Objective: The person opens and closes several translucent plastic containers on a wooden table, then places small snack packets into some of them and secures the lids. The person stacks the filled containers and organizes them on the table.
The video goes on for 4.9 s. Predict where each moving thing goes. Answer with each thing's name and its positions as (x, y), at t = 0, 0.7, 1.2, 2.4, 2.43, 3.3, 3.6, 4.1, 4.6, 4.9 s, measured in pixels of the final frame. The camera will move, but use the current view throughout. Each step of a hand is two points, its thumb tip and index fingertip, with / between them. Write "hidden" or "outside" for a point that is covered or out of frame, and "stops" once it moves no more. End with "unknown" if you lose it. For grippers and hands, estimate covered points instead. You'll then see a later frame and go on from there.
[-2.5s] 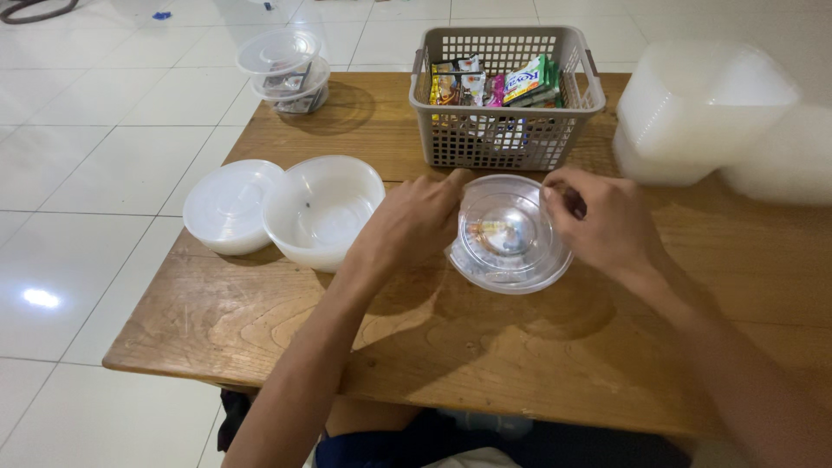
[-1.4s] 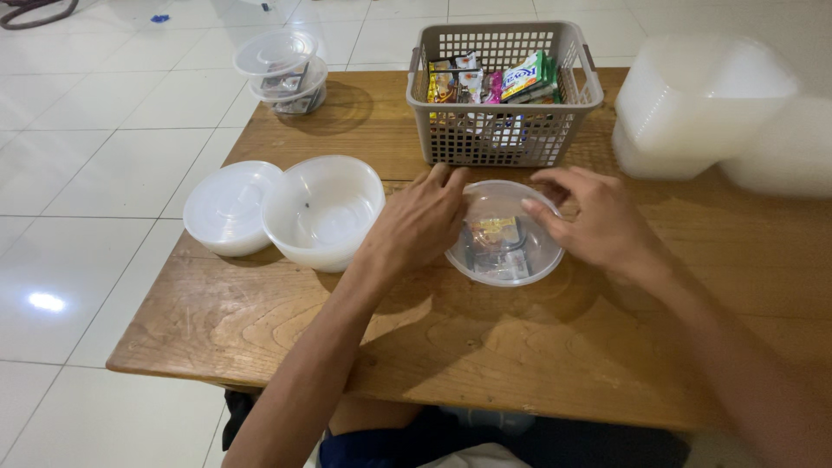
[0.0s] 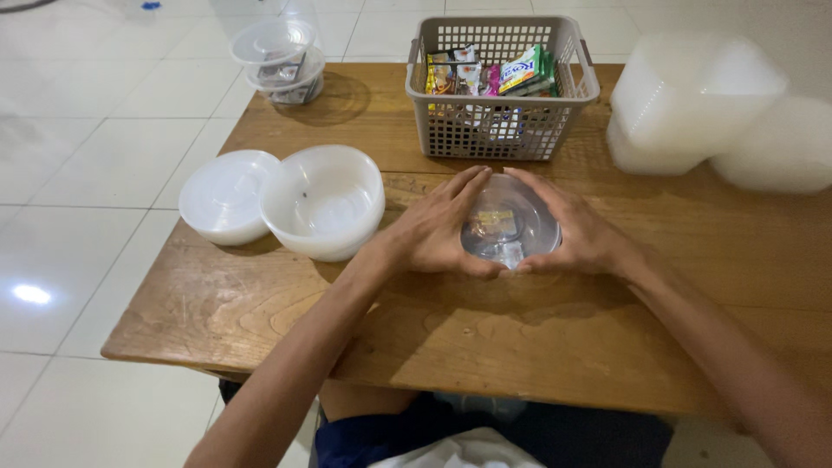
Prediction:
clear round plastic container with snack packets: (510, 230) (508, 230) (509, 229) (471, 157) (459, 146) (338, 97) (350, 84) (358, 68) stops
clear round plastic lid: (510, 221) (507, 220) (509, 221) (478, 154) (465, 141) (336, 92) (348, 79) (358, 62) stops
left hand: (491, 275)/(483, 169) (497, 245)/(479, 170) (493, 236)/(481, 170) (404, 127)/(411, 106) (395, 115)/(402, 94) (354, 125)/(350, 92) (355, 103)/(340, 90) (334, 81)/(355, 72) stops
right hand: (518, 274)/(511, 170) (517, 262)/(513, 174) (516, 266)/(512, 175) (508, 175)/(522, 105) (508, 165)/(518, 100) (469, 165)/(462, 120) stops

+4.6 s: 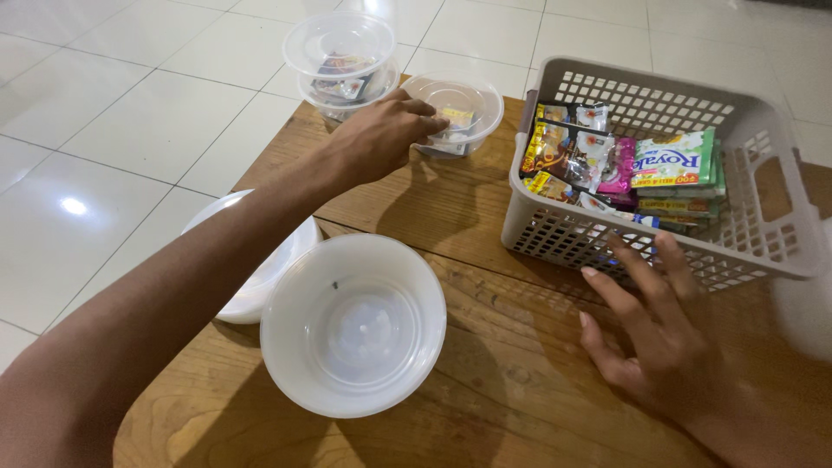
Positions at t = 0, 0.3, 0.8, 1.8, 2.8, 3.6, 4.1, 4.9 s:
empty clear round plastic container: hidden hidden hidden (353, 317) (530, 338) outside (718, 441) outside
left hand: (410, 135)/(445, 127) (415, 133)/(450, 127) (418, 130)/(449, 125) (338, 260)/(345, 235) (494, 215)/(505, 199) (687, 388)/(674, 353) (643, 430)/(609, 339) (609, 377)/(636, 348)
right hand: (586, 318)/(592, 275) (588, 319)/(592, 275) (587, 316)/(591, 272) (608, 344)/(611, 311) (655, 386)/(659, 343) (759, 441)/(703, 384) (754, 400)/(755, 337) (735, 417)/(723, 380)

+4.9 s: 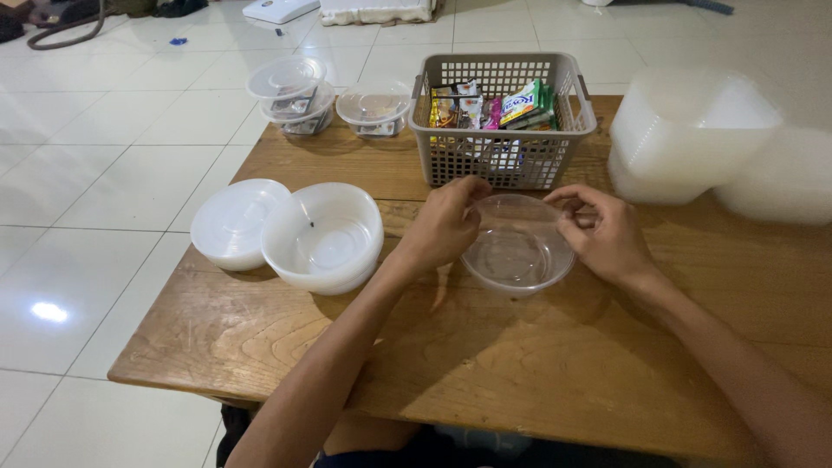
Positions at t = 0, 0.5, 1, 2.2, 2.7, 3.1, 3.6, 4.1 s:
empty clear round plastic container: (517, 244) (513, 243) (503, 239) (508, 240) (504, 239) (504, 239) (503, 239) (492, 243)
clear round plastic lid: hidden hidden hidden (228, 156) (514, 164) (562, 132) (606, 233) (617, 248)
left hand: (475, 209)/(487, 189) (469, 209)/(488, 191) (394, 154)/(395, 123) (265, 215)/(185, 120) (514, 256)/(503, 116) (495, 215)/(469, 134) (455, 218)/(466, 200) (442, 214)/(455, 202)
right hand: (560, 220)/(549, 201) (554, 226)/(549, 209) (538, 217)/(543, 195) (536, 219)/(535, 203) (581, 185)/(564, 173) (637, 150)/(631, 140) (598, 246)/(600, 223) (585, 241)/(580, 217)

